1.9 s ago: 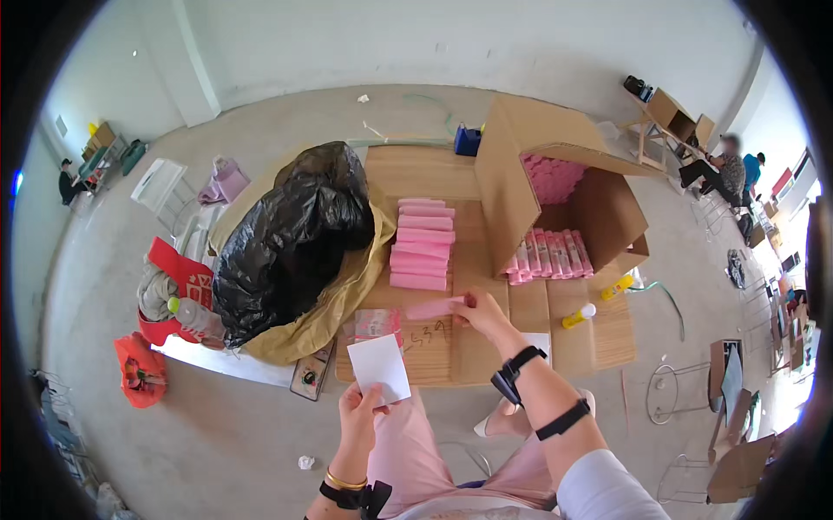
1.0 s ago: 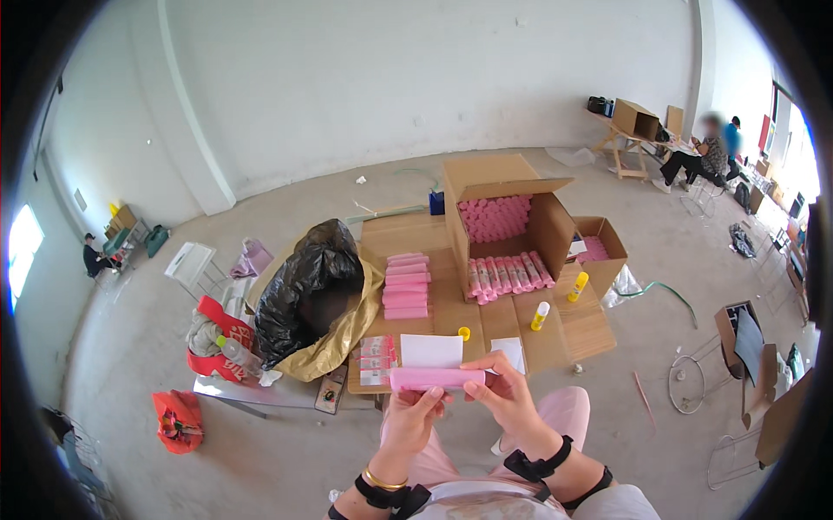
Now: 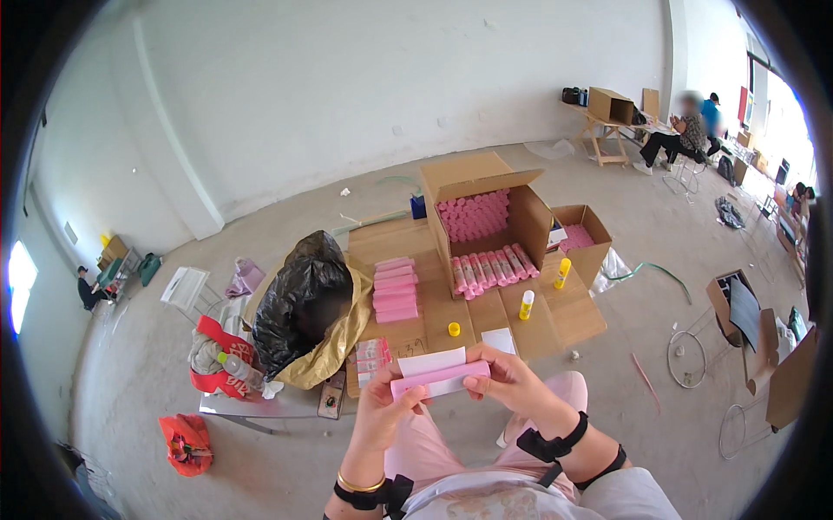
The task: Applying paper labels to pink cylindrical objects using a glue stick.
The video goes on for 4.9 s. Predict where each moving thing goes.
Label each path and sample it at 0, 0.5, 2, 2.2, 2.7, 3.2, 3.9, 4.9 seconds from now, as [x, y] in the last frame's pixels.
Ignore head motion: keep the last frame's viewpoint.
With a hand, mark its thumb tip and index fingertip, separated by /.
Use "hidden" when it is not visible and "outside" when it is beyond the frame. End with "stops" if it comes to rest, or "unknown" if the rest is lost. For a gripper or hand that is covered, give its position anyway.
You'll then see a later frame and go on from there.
pink roll: [440, 378] [447, 391] [441, 399] [447, 397] [451, 400] [450, 405] [444, 408] [441, 400]
paper label with white back: [435, 367] [447, 391] [442, 400] [447, 400] [451, 400] [450, 406] [444, 408] [443, 402]
left hand: [422, 386]/[419, 373] [429, 392]/[427, 386] [423, 399]/[419, 391] [428, 398]/[424, 391] [439, 406]/[441, 397] [443, 414]/[435, 409] [436, 416]/[430, 412] [423, 394]/[420, 389]
right hand: [468, 379]/[460, 369] [472, 387]/[466, 377] [461, 395]/[454, 388] [466, 394]/[463, 386] [479, 389]/[470, 385] [480, 401]/[464, 400] [473, 413]/[457, 401] [458, 414]/[453, 390]

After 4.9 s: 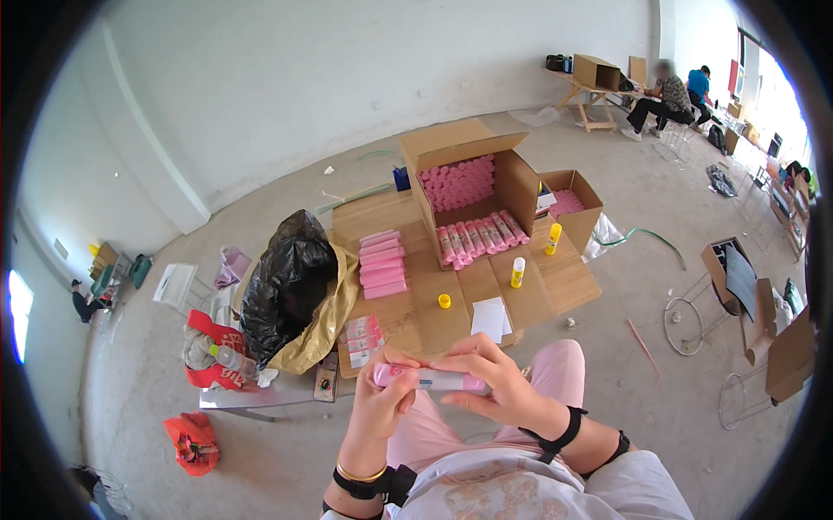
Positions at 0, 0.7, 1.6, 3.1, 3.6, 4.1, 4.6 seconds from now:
pink roll: [431, 378] [435, 377] [422, 328] [418, 341] [403, 338] [423, 343] [410, 349]
paper label with white back: [433, 380] [434, 377] [422, 328] [417, 339] [403, 338] [422, 340] [410, 346]
uncapped yellow and white glue stick: [518, 272] [518, 272] [518, 272] [461, 331] [473, 354] [464, 337] [536, 277]
left hand: [412, 372]/[409, 367] [414, 371]/[408, 364] [411, 322]/[438, 321] [396, 332]/[432, 321] [386, 330]/[420, 314] [399, 334]/[430, 324] [405, 341]/[430, 335]
right hand: [450, 392]/[443, 367] [449, 394]/[443, 367] [514, 299]/[527, 276] [444, 352]/[447, 326] [450, 381]/[452, 350] [445, 354]/[447, 322] [523, 284]/[534, 272]

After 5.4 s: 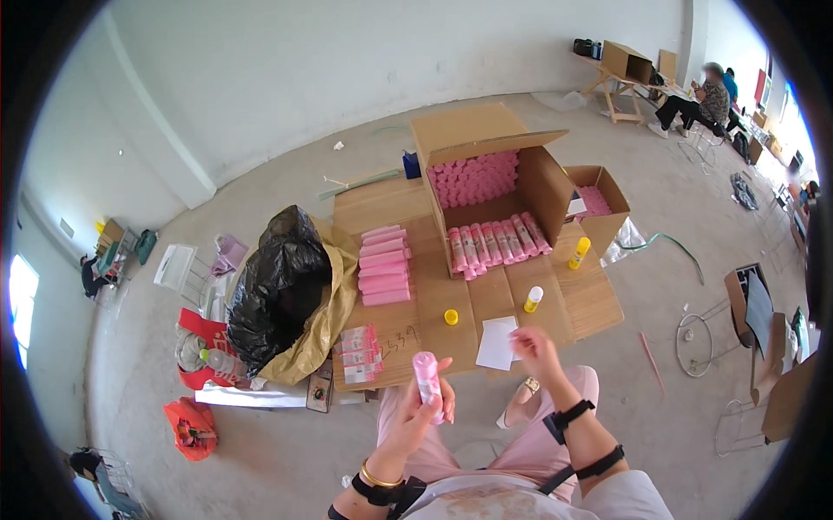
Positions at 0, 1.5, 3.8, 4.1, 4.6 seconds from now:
pink roll: [428, 385] [521, 311] hidden hidden hidden
paper label with white back: [428, 386] [519, 311] hidden hidden hidden
left hand: [440, 397]/[445, 362] [413, 385]/[420, 376] [479, 360]/[466, 349] [487, 358]/[466, 348] [494, 350]/[486, 341]
right hand: [511, 348]/[513, 338] [510, 318]/[514, 304] [566, 361]/[550, 366] stops

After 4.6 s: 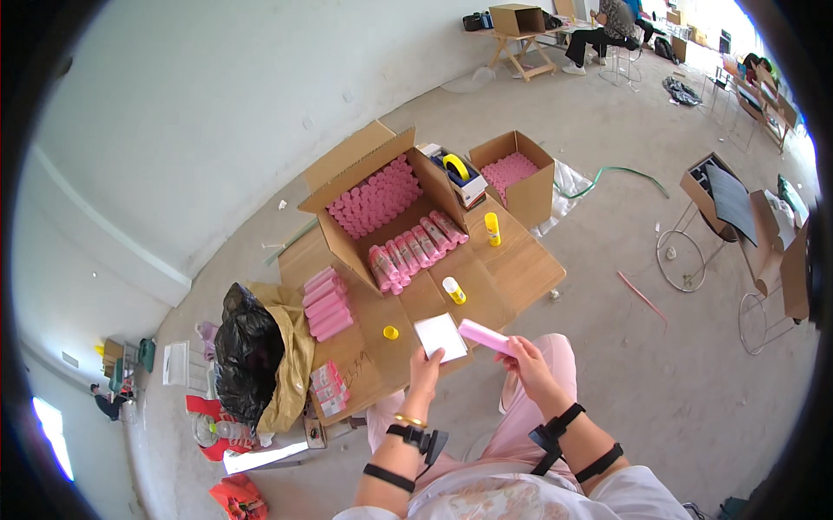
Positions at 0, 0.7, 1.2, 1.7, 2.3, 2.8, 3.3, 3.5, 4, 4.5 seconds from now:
pink roll: [487, 338] [400, 388] [371, 410] [360, 407] [374, 429] [378, 442] [370, 452] stops
paper label with white back: [440, 338] [398, 367] [372, 386] [357, 391] [373, 420] [385, 441] [375, 452] stops
left hand: [445, 348]/[438, 342] [411, 405]/[406, 389] [383, 414]/[379, 402] [366, 405]/[365, 402] [363, 434]/[364, 428] [367, 444]/[367, 442] [361, 454]/[360, 448] stops
right hand: [514, 339]/[501, 343] [426, 383]/[412, 377] [398, 404]/[381, 398] [397, 405]/[387, 387] [390, 421]/[397, 417] [394, 432]/[398, 425] [391, 455]/[380, 445] stops

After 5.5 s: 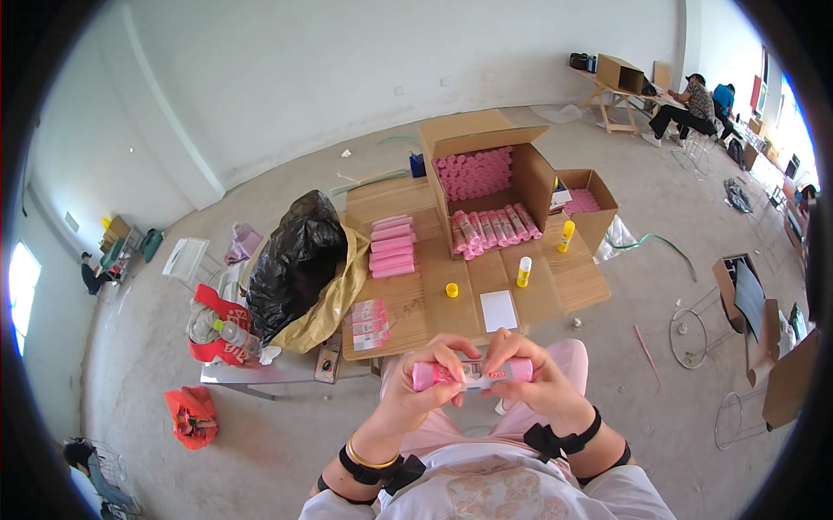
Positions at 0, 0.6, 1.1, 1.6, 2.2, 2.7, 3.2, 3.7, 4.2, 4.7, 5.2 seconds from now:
uncapped yellow and white glue stick: [523, 272] [523, 272] [523, 272] [523, 272] [500, 281] [489, 308] [493, 331] [502, 356] [529, 282] [527, 273] [527, 273]
pink roll: [472, 373] [455, 361] [456, 350] [444, 325] [441, 316] [453, 340] [448, 347] [430, 334] [425, 335] [444, 330] [638, 310]
paper label with white back: [472, 374] [455, 361] [456, 350] [444, 325] [441, 316] [453, 340] [447, 347] [430, 334] [425, 335] [444, 330] [638, 310]
left hand: [461, 387]/[457, 380] [447, 362]/[438, 348] [445, 341]/[434, 328] [422, 309]/[444, 317] [424, 296]/[454, 308] [439, 310]/[466, 325] [422, 321]/[458, 334] [403, 310]/[442, 324] [401, 314]/[437, 317] [430, 308]/[456, 302] [408, 324]/[426, 316]
right hand: [494, 390]/[491, 373] [480, 381]/[479, 358] [477, 368]/[473, 347] [471, 336]/[480, 331] [483, 303]/[488, 291] [469, 323]/[475, 298] [464, 349]/[473, 322] [478, 374]/[482, 351] [523, 294]/[533, 287] [483, 326]/[481, 321] [611, 309]/[623, 291]

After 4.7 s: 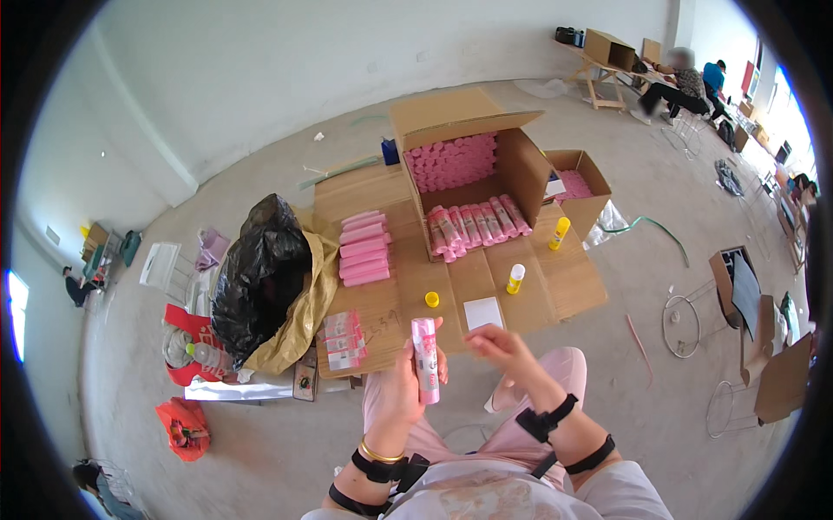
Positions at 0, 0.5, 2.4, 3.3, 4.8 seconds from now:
pink roll: [426, 360] [652, 355] [489, 354] [466, 228] hidden
paper label with white back: [426, 360] [652, 355] [489, 354] [466, 228] hidden
left hand: [409, 337]/[439, 324] [384, 359]/[404, 343] [401, 363]/[407, 354] [371, 324]/[369, 318] [425, 360]/[418, 354]
right hand: [470, 347]/[467, 339] [622, 353]/[637, 334] [508, 358]/[510, 337] [467, 232]/[472, 224] [441, 344]/[447, 348]

